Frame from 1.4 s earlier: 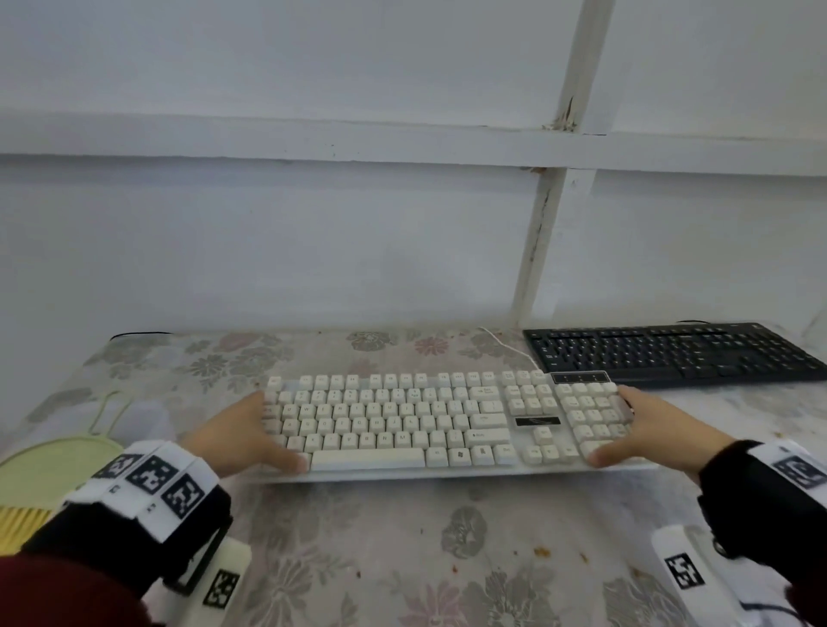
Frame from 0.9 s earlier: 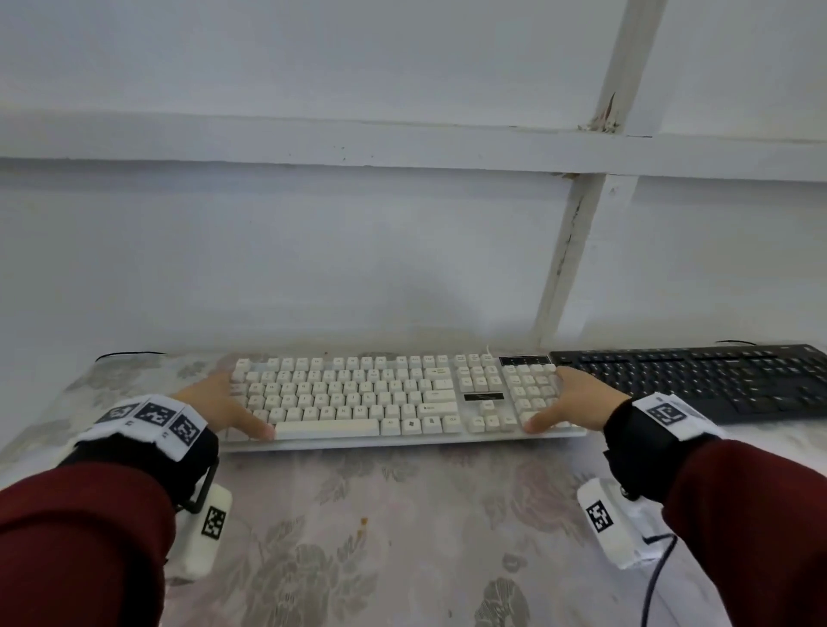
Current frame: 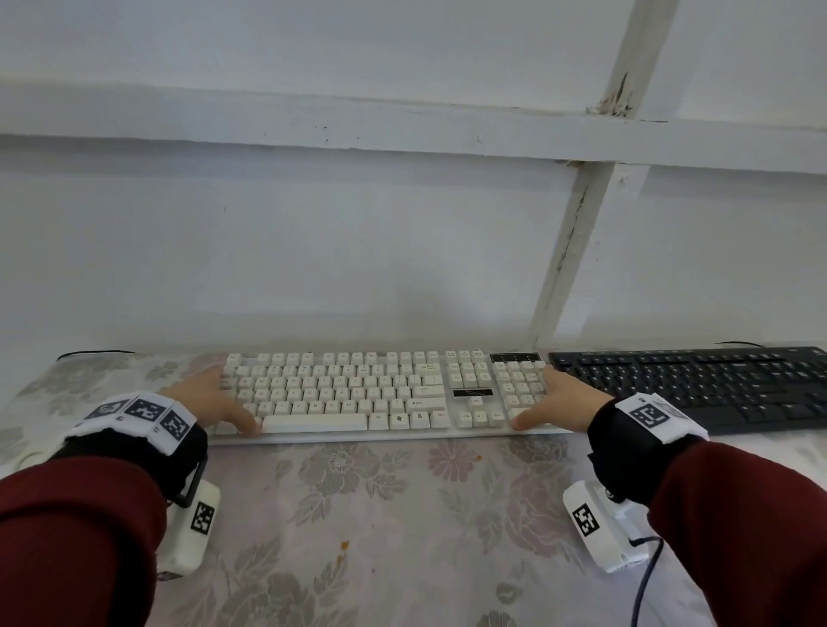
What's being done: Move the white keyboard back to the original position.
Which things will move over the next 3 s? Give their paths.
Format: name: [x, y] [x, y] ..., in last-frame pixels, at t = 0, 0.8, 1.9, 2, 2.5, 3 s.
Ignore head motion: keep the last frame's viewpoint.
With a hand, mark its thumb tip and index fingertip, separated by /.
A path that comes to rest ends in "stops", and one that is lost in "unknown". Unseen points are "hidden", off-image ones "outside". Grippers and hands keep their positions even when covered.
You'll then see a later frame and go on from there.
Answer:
clear plastic box with green and yellow brush: outside outside outside outside [8, 425] [37, 395]
left hand: [254, 446]/[233, 391] [264, 445]/[239, 382] outside outside [30, 472]/[72, 382] [53, 443]/[88, 373]
right hand: [503, 430]/[528, 386] [463, 446]/[479, 390] outside/[43, 523] outside/[56, 495] [67, 467]/[131, 397] [86, 432]/[151, 372]

